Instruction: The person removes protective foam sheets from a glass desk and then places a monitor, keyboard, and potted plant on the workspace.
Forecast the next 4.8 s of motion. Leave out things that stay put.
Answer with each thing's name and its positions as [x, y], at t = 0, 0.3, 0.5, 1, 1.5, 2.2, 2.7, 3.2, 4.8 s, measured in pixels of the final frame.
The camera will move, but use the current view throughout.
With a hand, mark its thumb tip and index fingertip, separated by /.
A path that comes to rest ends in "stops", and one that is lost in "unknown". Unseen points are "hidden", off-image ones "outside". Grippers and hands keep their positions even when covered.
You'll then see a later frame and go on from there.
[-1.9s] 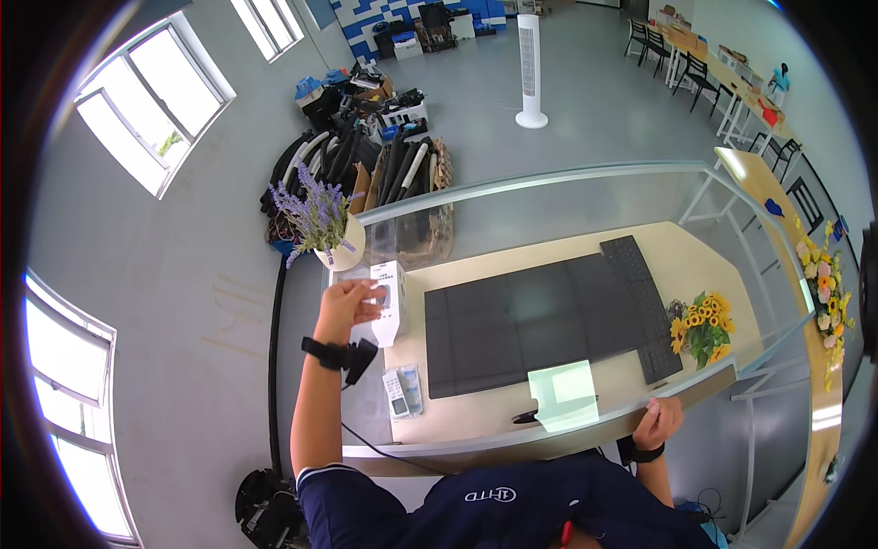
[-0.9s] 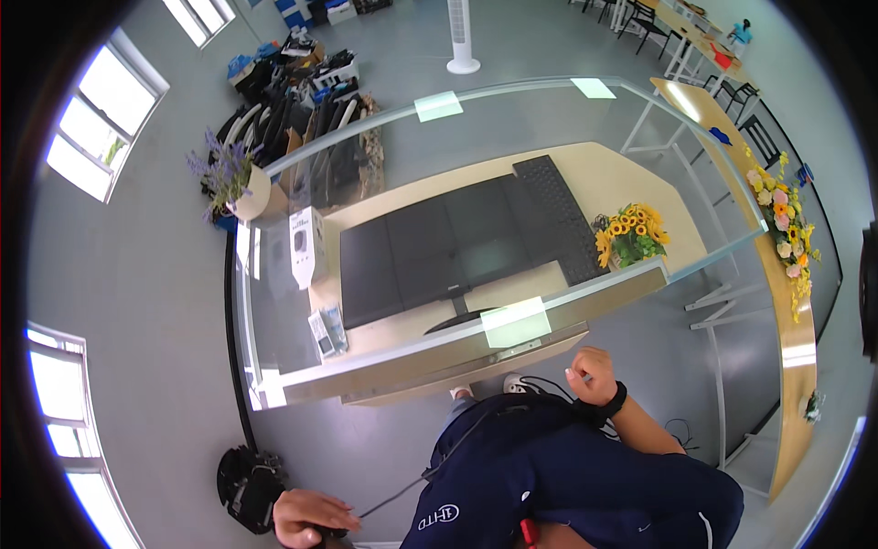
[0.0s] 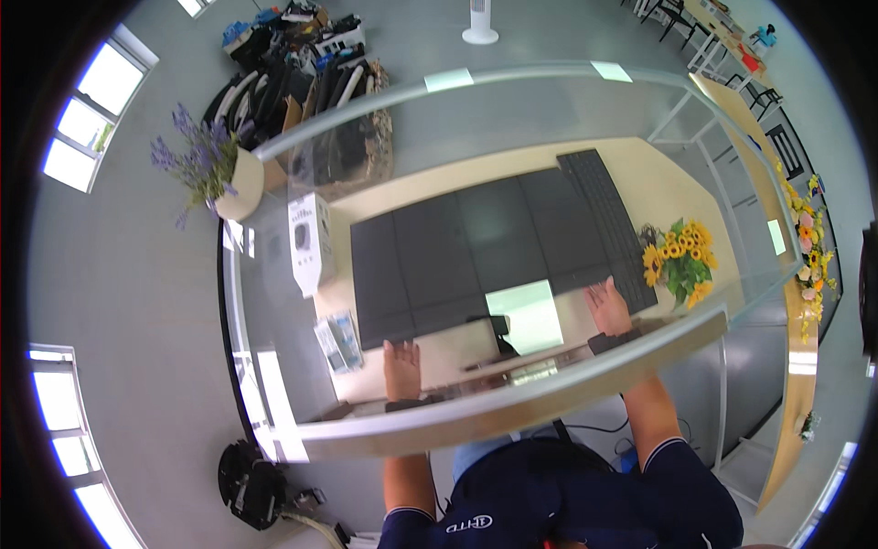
black computer monitor: [476, 254] [470, 245] [469, 240] [480, 283] [494, 369] [497, 476] [534, 497] [610, 493] hidden
left hand: [384, 343]/[397, 331] [407, 324]/[415, 313] [408, 325]/[416, 313] [404, 362]/[411, 346] [427, 446]/[421, 422] [422, 513]/[423, 496] [442, 515]/[444, 498] [512, 493]/[524, 479] outside
right hand: [611, 276]/[595, 273] [592, 266]/[573, 261] [584, 273]/[565, 270] [587, 311]/[567, 310] [596, 355]/[585, 342] [593, 459]/[586, 452] [610, 493]/[604, 483] [655, 520]/[657, 511] [836, 259]/[844, 217]

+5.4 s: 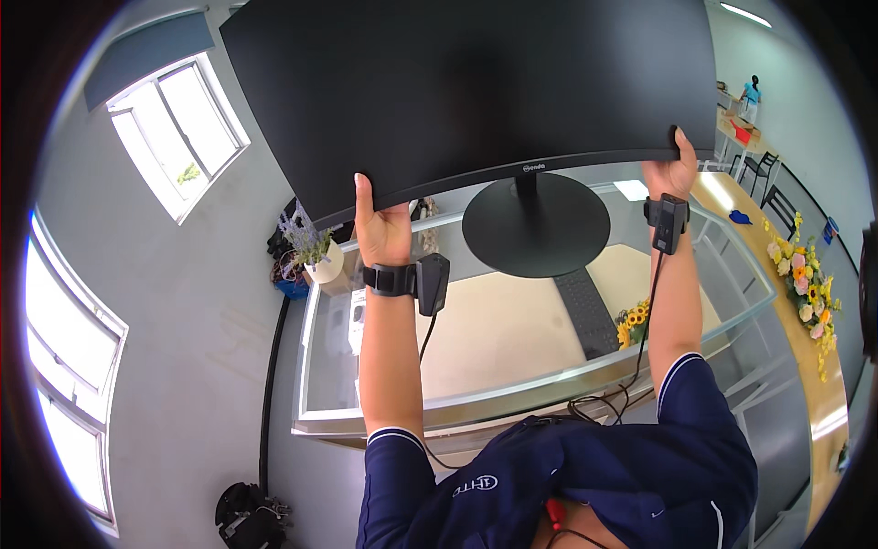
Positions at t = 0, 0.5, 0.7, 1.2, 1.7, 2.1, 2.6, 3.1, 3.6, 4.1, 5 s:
black computer monitor: [487, 75] [484, 112] [478, 130] [477, 144] stops
left hand: [353, 179]/[366, 161] [405, 202]/[413, 189] [405, 214]/[413, 203] [411, 224]/[418, 212] unknown
right hand: [678, 130]/[675, 116] [624, 148]/[604, 137] [608, 164]/[593, 156] [599, 175]/[584, 166] [600, 177]/[584, 167] [599, 178]/[584, 168] [597, 179]/[580, 170] [580, 184]/[565, 175] [574, 185]/[558, 177] [564, 189]/[550, 182] [565, 190]/[550, 183]

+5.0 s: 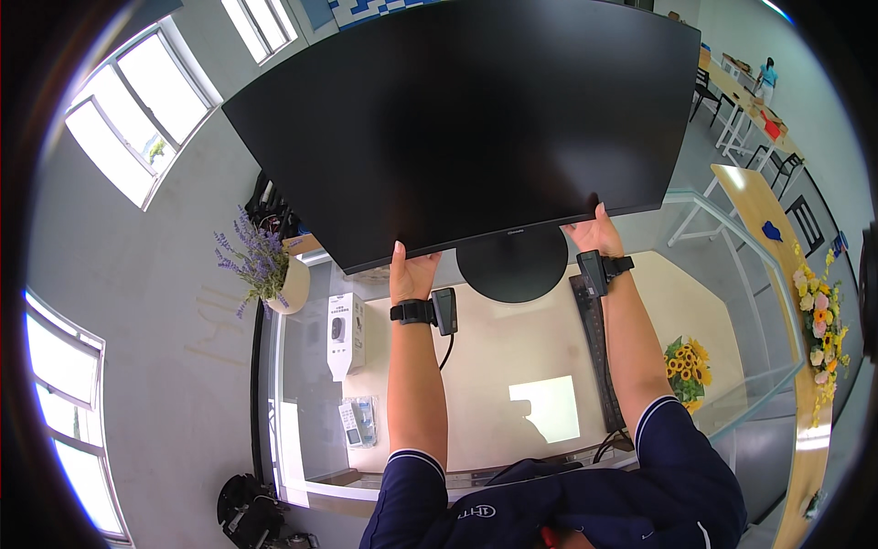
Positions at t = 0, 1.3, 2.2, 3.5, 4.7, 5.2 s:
black computer monitor: [477, 117] [481, 118] [479, 119] [482, 117] [416, 121] [416, 121]
left hand: [395, 239]/[406, 217] [394, 238]/[405, 214] [393, 239]/[406, 215] [344, 265]/[386, 210] [292, 533]/[315, 500] [454, 539]/[455, 542]
right hand: [602, 200]/[579, 181] [601, 200]/[580, 180] [593, 202]/[578, 183] [674, 343]/[673, 339] [706, 408]/[705, 415] [707, 399]/[707, 403]

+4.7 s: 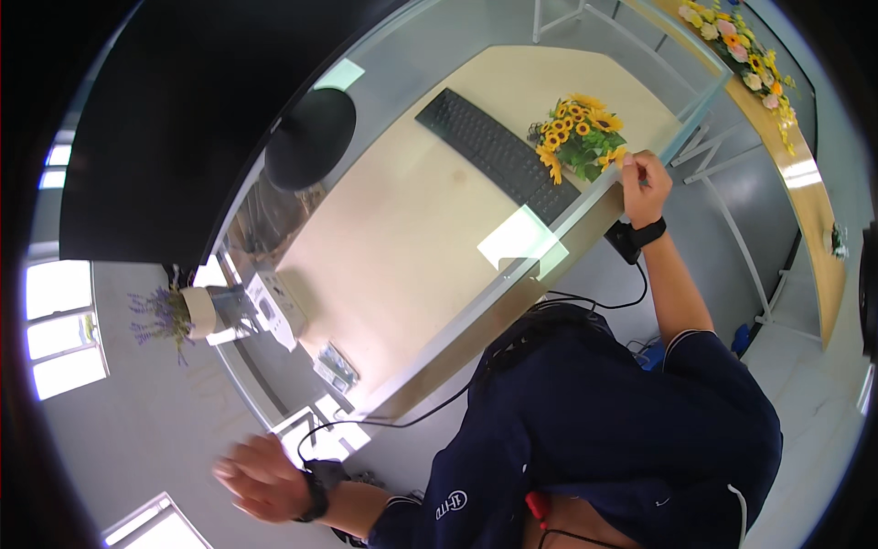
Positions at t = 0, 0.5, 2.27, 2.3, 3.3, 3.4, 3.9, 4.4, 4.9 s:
black keyboard: [499, 151] [499, 151] [494, 153] [488, 157] [501, 397] [518, 428] [492, 548] [367, 390] [358, 328]
left hand: [239, 498]/[234, 459] [473, 422]/[479, 424] [496, 198]/[506, 195] [492, 202]/[501, 197] [518, 420]/[526, 407] [539, 443]/[546, 429] [549, 534]/[540, 512] [449, 407]/[448, 369] [434, 335]/[435, 307]
right hand: [626, 152]/[631, 161] [622, 143]/[627, 148] [654, 121]/[661, 126] [652, 121]/[660, 126] [628, 137]/[628, 142] [618, 173]/[616, 176] [597, 302]/[590, 313] [580, 289]/[526, 283] [509, 197]/[476, 226]

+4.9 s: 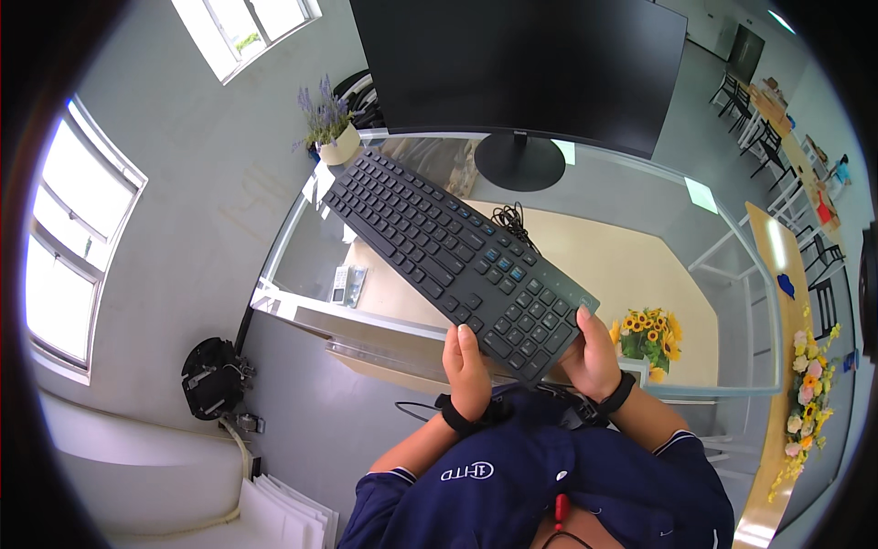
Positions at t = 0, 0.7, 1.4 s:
black keyboard: [456, 261] [476, 199] [503, 224]
left hand: [461, 325]/[478, 315] [493, 254]/[495, 244] [389, 271]/[389, 260]
right hand: [585, 303]/[553, 299] [596, 177]/[567, 181] [615, 205]/[591, 210]

